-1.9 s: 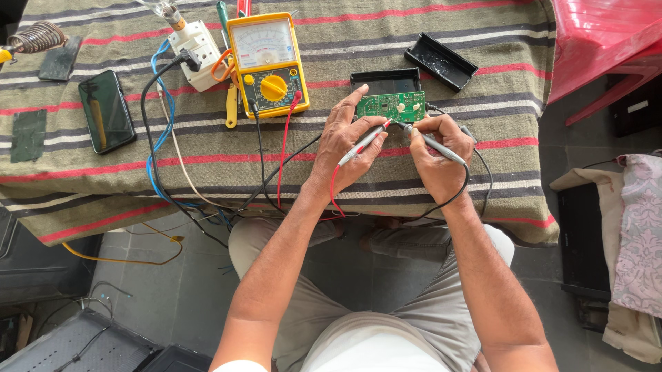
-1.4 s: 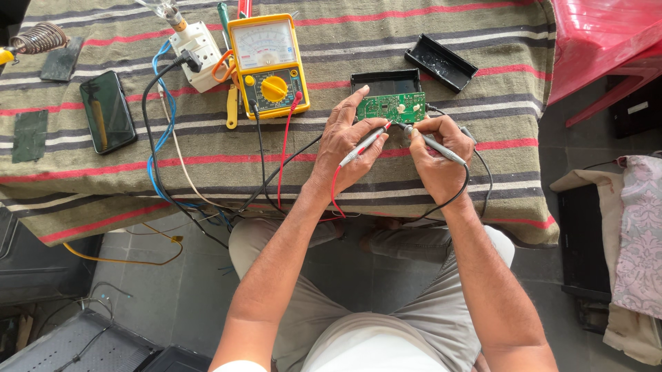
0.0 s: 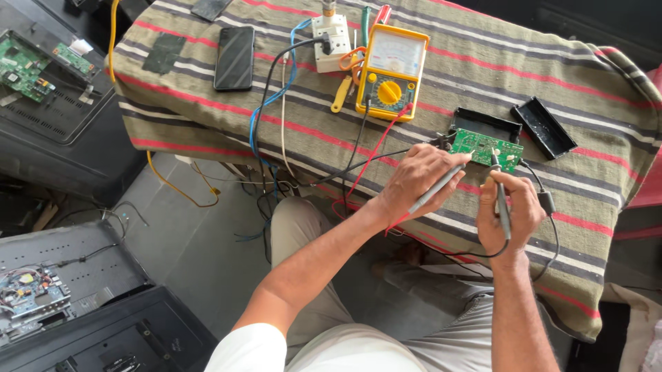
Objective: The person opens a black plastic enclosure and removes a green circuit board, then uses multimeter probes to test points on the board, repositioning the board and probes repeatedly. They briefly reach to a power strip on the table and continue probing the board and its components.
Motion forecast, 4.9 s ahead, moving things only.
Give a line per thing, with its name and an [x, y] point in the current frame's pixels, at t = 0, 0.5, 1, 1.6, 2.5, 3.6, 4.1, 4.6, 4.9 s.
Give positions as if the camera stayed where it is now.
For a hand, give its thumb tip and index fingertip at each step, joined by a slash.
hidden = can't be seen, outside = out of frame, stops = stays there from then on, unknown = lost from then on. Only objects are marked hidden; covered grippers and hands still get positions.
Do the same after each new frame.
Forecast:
grey probe with red lead: [437, 188] [385, 207] [376, 212] [373, 216] [306, 194] [327, 129] hidden hidden hidden
grey probe with black lead: [502, 199] [456, 197] [429, 195] [429, 183] [448, 84] [387, 133] [388, 142] [390, 151] [395, 148]
yellow analog multimeter: [393, 73] [393, 73] [393, 73] [393, 73] [427, 66] [387, 78] stops
left hand: [459, 177]/[467, 156] [401, 194]/[408, 174] [391, 199]/[394, 180] [385, 201]/[388, 182] [311, 171]/[306, 154] [321, 109]/[328, 92] [364, 127]/[361, 111] [393, 139]/[380, 141] [379, 145]/[349, 147]
right hand: [489, 179]/[496, 174] [441, 183]/[447, 176] [412, 187]/[416, 172] [418, 173]/[423, 154] [399, 67]/[447, 52] [401, 126]/[406, 83] [410, 125]/[426, 89] [412, 142]/[427, 104] [412, 148]/[427, 111]

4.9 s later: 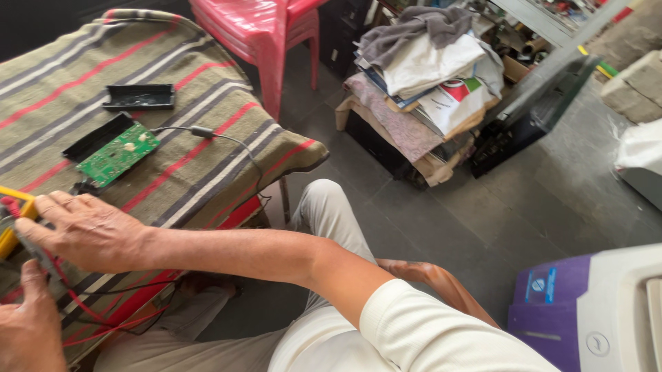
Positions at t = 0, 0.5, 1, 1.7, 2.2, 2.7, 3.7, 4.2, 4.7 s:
left hand: [35, 259]/[24, 293] [17, 267]/outside outside outside outside outside outside outside outside
right hand: [24, 237]/outside [30, 263]/outside [39, 259]/outside [225, 168]/[209, 163] [164, 65]/[160, 64] [165, 94]/[164, 97] unknown

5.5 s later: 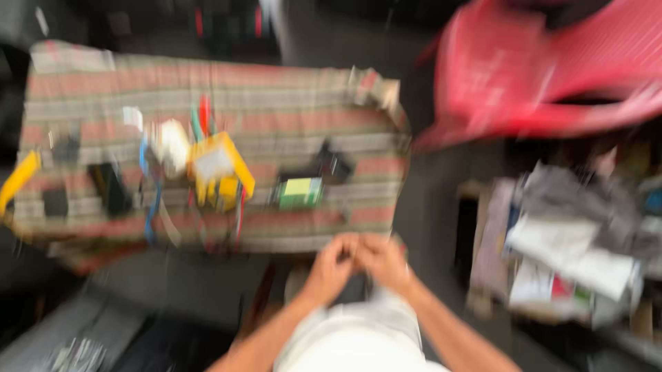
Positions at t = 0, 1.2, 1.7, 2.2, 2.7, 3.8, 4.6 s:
left hand: [354, 259]/[358, 248] [281, 337]/[272, 326] unknown
right hand: [355, 252]/[349, 250] [351, 330]/[354, 316] outside unknown

